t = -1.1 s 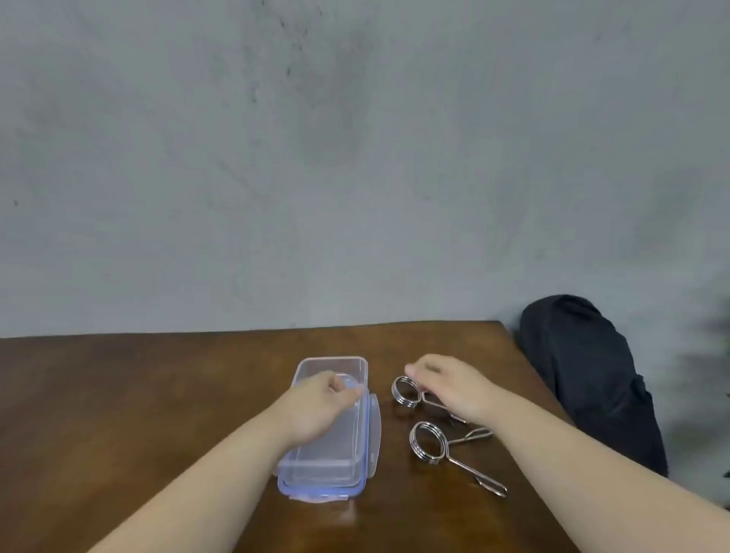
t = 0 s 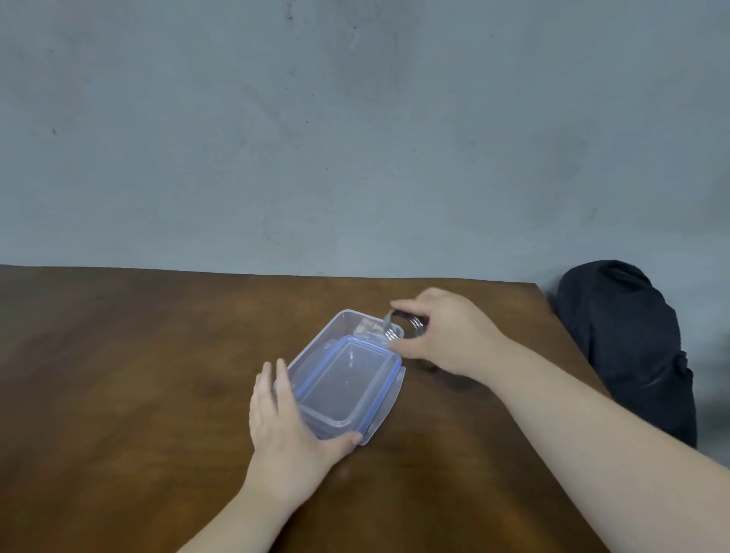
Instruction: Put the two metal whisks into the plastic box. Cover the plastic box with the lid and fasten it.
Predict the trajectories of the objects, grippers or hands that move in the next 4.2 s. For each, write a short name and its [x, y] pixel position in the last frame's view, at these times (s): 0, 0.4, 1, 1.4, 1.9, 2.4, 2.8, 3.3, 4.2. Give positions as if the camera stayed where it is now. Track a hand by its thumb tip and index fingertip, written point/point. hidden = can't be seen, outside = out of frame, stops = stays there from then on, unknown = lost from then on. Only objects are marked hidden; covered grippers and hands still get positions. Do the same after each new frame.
clear plastic box: [342, 374] [340, 373] [393, 374] [394, 370] [397, 367] [393, 371] [395, 370] [407, 369] [422, 361]
clear lid with blue rim: [348, 390] [346, 398] [388, 401] [393, 387] [396, 385] [394, 389] [394, 387] [402, 388] [412, 378]
metal coil whisk: [411, 327] [327, 384] [350, 381] [412, 355] stops
metal coil whisk: [457, 342] [457, 342] [457, 342] [480, 355] [490, 330] [373, 341] [382, 359] [431, 355] [431, 355]
left hand: [363, 430]/[276, 356] [363, 442]/[265, 370] [360, 439]/[315, 341] [353, 418]/[354, 347] [362, 419]/[355, 340] [361, 419]/[348, 328] [359, 418]/[357, 337] [377, 431]/[353, 343] [358, 311]/[351, 338]
right hand: [389, 344]/[389, 308] [330, 405]/[325, 388] [343, 394]/[361, 390] [494, 365]/[469, 333] [473, 353]/[473, 325] [373, 373]/[373, 346] [379, 372]/[380, 349] [401, 385]/[424, 396] [434, 375]/[447, 384]

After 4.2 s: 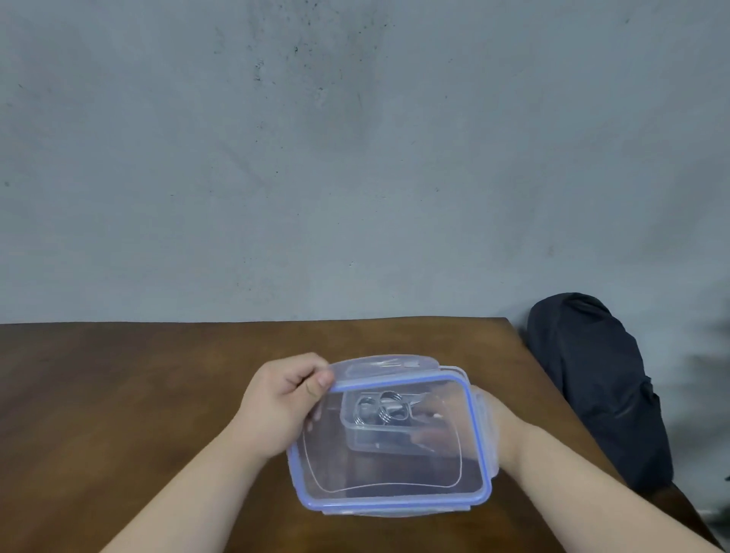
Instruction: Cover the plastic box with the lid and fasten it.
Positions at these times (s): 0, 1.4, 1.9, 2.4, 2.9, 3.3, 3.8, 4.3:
clear plastic box: [401, 410] [413, 422] [413, 422] [413, 422] [413, 430] [416, 428] [414, 435] [412, 430]
clear lid with blue rim: [391, 438] [411, 405] [411, 406] [411, 416] [412, 419] [413, 414] [411, 422] [410, 414]
left hand: [332, 368]/[325, 398] [356, 366]/[359, 369] [353, 367]/[359, 366] [344, 384]/[355, 372] [356, 389]/[363, 370] [398, 465]/[381, 374] [385, 469]/[393, 379] [400, 472]/[391, 373]
right hand: [414, 426]/[429, 434] [452, 362]/[448, 375] [450, 363]/[448, 374] [447, 367]/[443, 376] [450, 381]/[432, 369] [432, 433]/[425, 367] [440, 469]/[408, 374] [428, 472]/[411, 374]

